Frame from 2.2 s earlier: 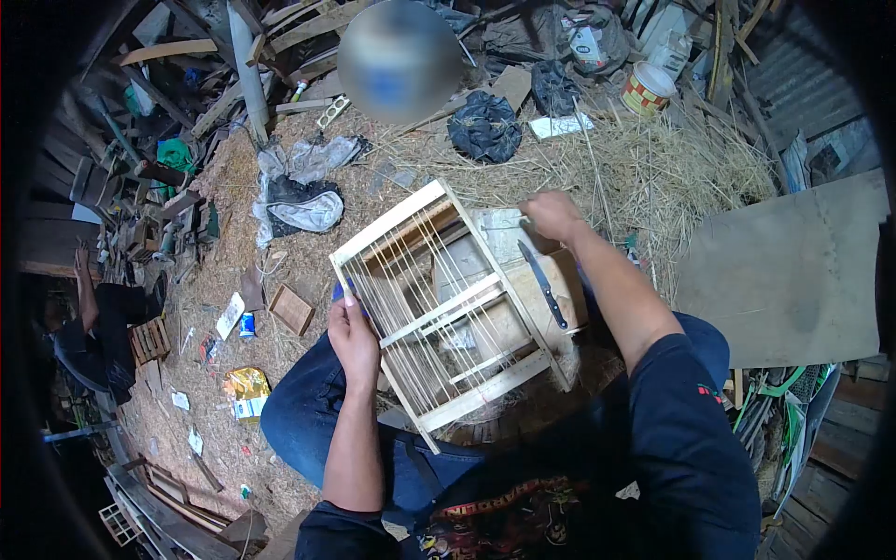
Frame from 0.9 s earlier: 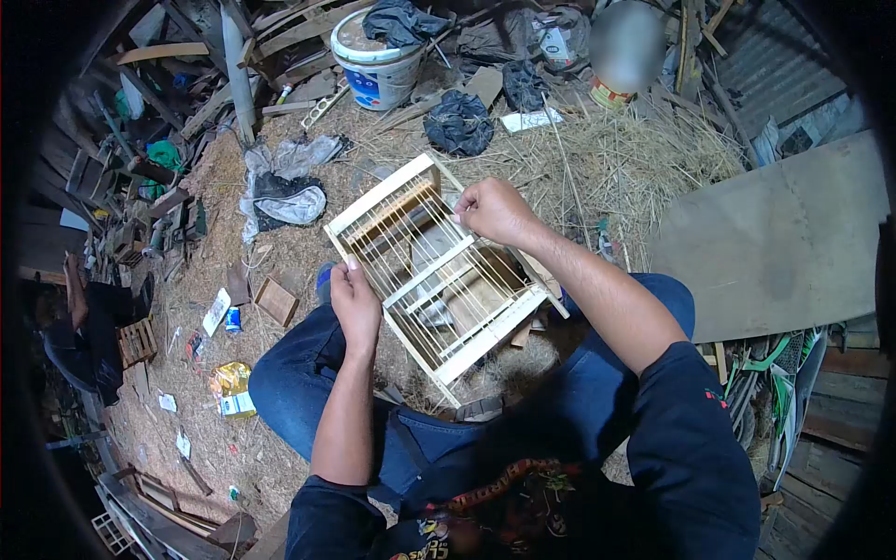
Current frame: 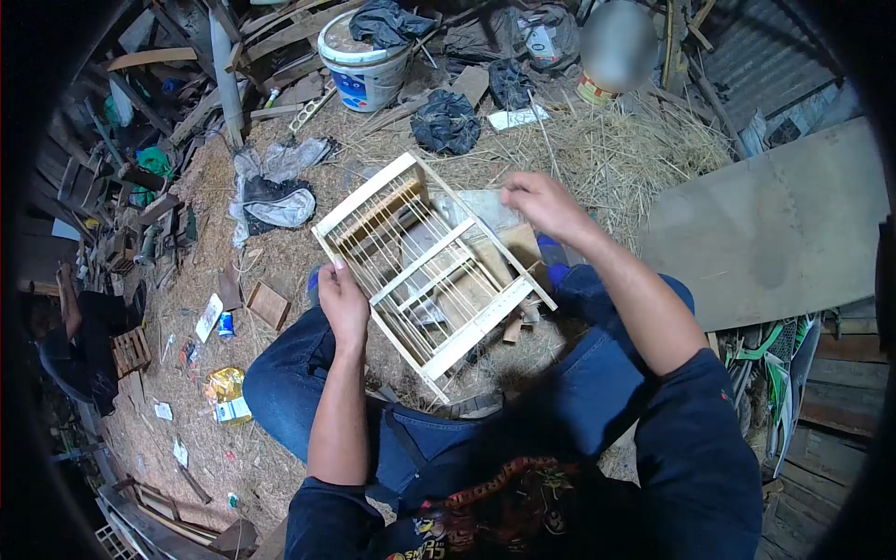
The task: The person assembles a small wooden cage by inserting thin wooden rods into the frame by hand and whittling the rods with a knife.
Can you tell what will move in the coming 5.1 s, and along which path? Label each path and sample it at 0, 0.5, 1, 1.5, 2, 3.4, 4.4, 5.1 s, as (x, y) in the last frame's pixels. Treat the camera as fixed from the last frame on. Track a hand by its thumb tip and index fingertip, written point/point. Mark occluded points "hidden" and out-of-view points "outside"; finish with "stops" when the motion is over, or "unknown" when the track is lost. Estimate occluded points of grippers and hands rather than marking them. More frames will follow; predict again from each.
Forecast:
thin wooden rod: (501, 193) (578, 206) (477, 193) (450, 201) (446, 202) (446, 203) (422, 238) (427, 316)
left hand: (338, 260)/(347, 271) (336, 264)/(346, 272) (344, 262)/(353, 271) (347, 257)/(356, 267) (347, 257)/(358, 268) (349, 257)/(361, 269) (358, 239)/(353, 224) (402, 265)/(406, 254)
right hand: (507, 198)/(507, 198) (577, 205)/(588, 214) (483, 191)/(480, 190) (454, 202)/(460, 207) (445, 205)/(456, 207) (450, 200)/(455, 204) (438, 238)/(441, 237) (517, 267)/(524, 267)

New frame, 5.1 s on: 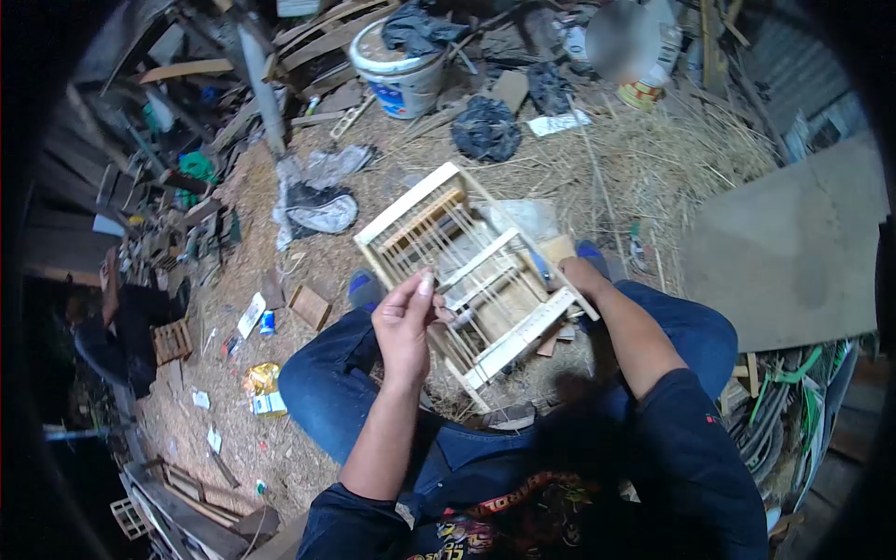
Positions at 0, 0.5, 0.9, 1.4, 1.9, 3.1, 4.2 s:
knife with black handle: (540, 265) (542, 260) (590, 201) (335, 391) (321, 405) (326, 387) (325, 384)
thin wooden rod: (448, 333) (431, 397) (388, 422) (339, 459) (338, 462) (343, 458) (343, 454)
left hand: (424, 283)/(429, 271) (385, 319)/(386, 293) (348, 355)/(345, 327) (317, 409)/(311, 382) (321, 414)/(326, 389) (324, 398)/(331, 373) (324, 396)/(331, 371)
right hand: (553, 280)/(561, 280) (550, 283)/(555, 274) (590, 197)/(591, 193) (342, 401)/(344, 380) (327, 414)/(337, 397) (330, 392)/(338, 379) (326, 389)/(338, 377)

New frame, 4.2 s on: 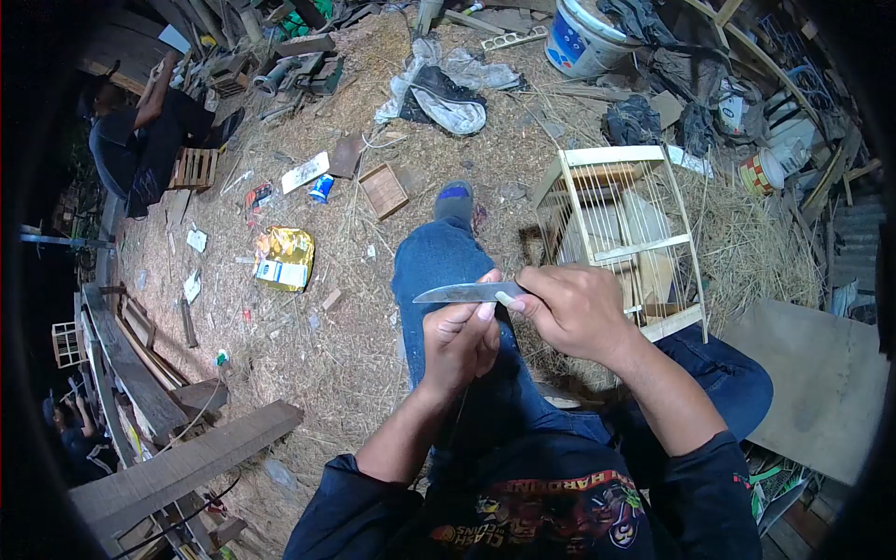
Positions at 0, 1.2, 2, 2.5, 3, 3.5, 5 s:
knife with black handle: (507, 291) (515, 304) (534, 305) (508, 319) (508, 321) (557, 266) (569, 269)
thin wooden rod: (466, 385) (467, 396) (458, 413) (461, 413) (465, 414) (471, 400) (501, 395)
left hand: (484, 304)/(493, 276) (492, 314)/(503, 329) (485, 327)/(500, 327) (493, 332)/(506, 328) (494, 331)/(507, 332) (494, 332)/(510, 312) (539, 315)/(546, 303)
right hand: (517, 298)/(531, 290) (526, 317)/(541, 299) (548, 322)/(567, 310) (524, 337)/(532, 310) (518, 342)/(537, 322) (554, 309)/(548, 295) (566, 284)/(578, 272)

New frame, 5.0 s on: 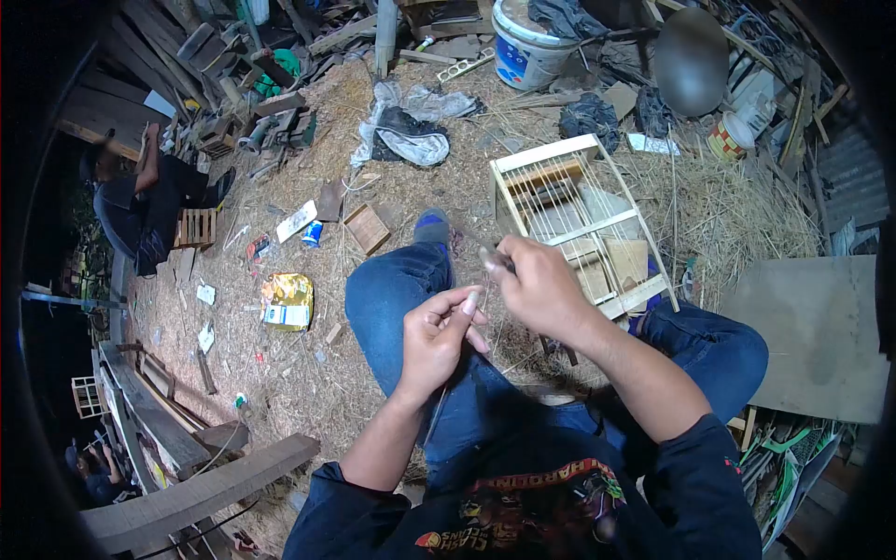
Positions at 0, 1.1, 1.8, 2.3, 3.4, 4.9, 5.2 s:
small wooden cage: (582, 231) (582, 231) (582, 231) (588, 245) (584, 257) (568, 250) (567, 250)
knife with black handle: (501, 262) (613, 258) (641, 260) (673, 264) hidden hidden hidden
thin wooden rod: (451, 378) (538, 327) (650, 265) (717, 265) (681, 279) (660, 262) (656, 262)
left hand: (472, 303)/(481, 293) (524, 227)/(526, 226) (624, 192)/(616, 190) (648, 232)/(636, 221) (625, 142)/(614, 130) (582, 151)/(580, 139) (581, 151)/(578, 139)
right hand: (489, 272)/(502, 261) (619, 264)/(622, 256) (647, 237)/(645, 237) (707, 214)/(706, 217) (672, 250)/(672, 247) (665, 262)/(663, 264) (663, 266)/(659, 267)

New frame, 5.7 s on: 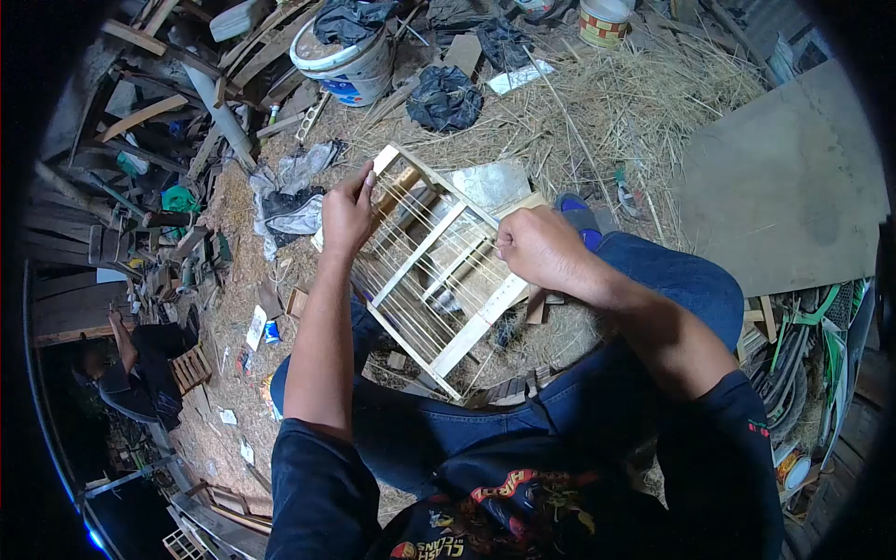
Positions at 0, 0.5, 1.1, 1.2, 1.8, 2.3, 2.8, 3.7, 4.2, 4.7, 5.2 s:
small wooden cage: (438, 263) (436, 262) (438, 263) (438, 262) (434, 261) (434, 259) (440, 258) (447, 255) (443, 231) (430, 232) (430, 232)
thin wooden rod: (496, 244) (487, 235) (476, 226) (473, 223) (475, 223) (471, 219) (482, 219) (509, 233) (524, 236) (515, 252) (417, 328)
left hand: (374, 176)/(369, 162) (372, 177)/(368, 163) (374, 177)/(369, 164) (373, 177)/(369, 164) (369, 176)/(364, 166) (370, 177)/(364, 165) (378, 167)/(368, 171) (395, 146)/(379, 164) (380, 137)/(366, 154) (479, 203)/(488, 206) (398, 277)/(405, 254)
right hand: (509, 250)/(508, 251) (503, 250)/(508, 249) (493, 244)/(491, 241) (490, 240)/(488, 237) (497, 238)/(493, 231) (490, 235)/(488, 227) (506, 233)/(504, 230) (530, 245)/(528, 240) (511, 225)/(525, 224) (482, 228)/(493, 226) (555, 248)/(566, 244)

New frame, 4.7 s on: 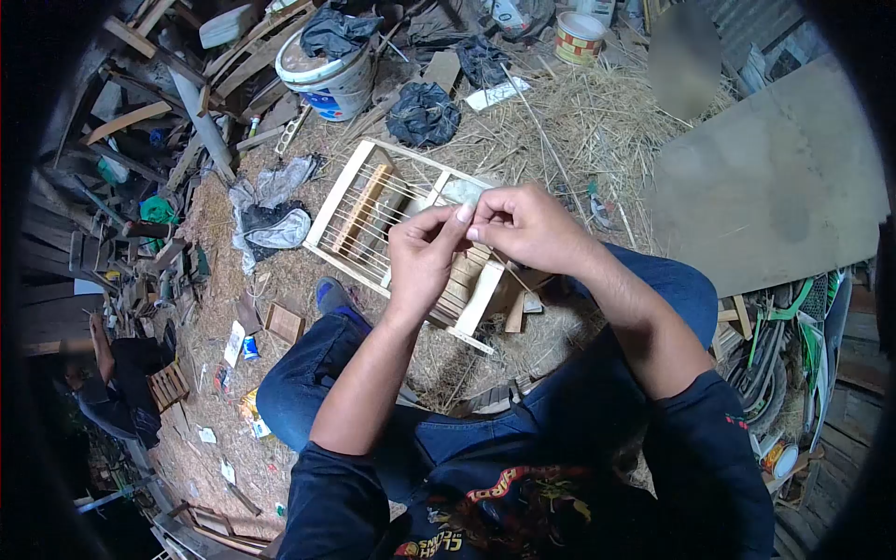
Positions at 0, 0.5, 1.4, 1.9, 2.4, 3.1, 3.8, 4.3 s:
small wooden cage: (417, 241) (417, 241) (438, 235) (437, 233) stops
knife with black handle: (483, 241) (483, 241) (483, 241) (483, 241) hidden hidden (543, 294) (548, 270)
thin wooden rod: (501, 258) (412, 329) (394, 322) (386, 304) (360, 286) (349, 277) (357, 281) (349, 319)
left hand: (468, 212)/(475, 215) (394, 280)/(399, 260) (393, 306)/(396, 300) (384, 292)/(388, 284) (358, 281)/(362, 273) (344, 269)/(348, 263) (353, 276)/(356, 267) (337, 297)/(341, 289)
right hand: (470, 235)/(480, 233) (533, 257)/(543, 254) (506, 265)/(511, 256) (501, 272)/(505, 261) (486, 278)/(491, 262) (505, 304)/(516, 294) (549, 315)/(551, 315) (559, 283)/(556, 275)

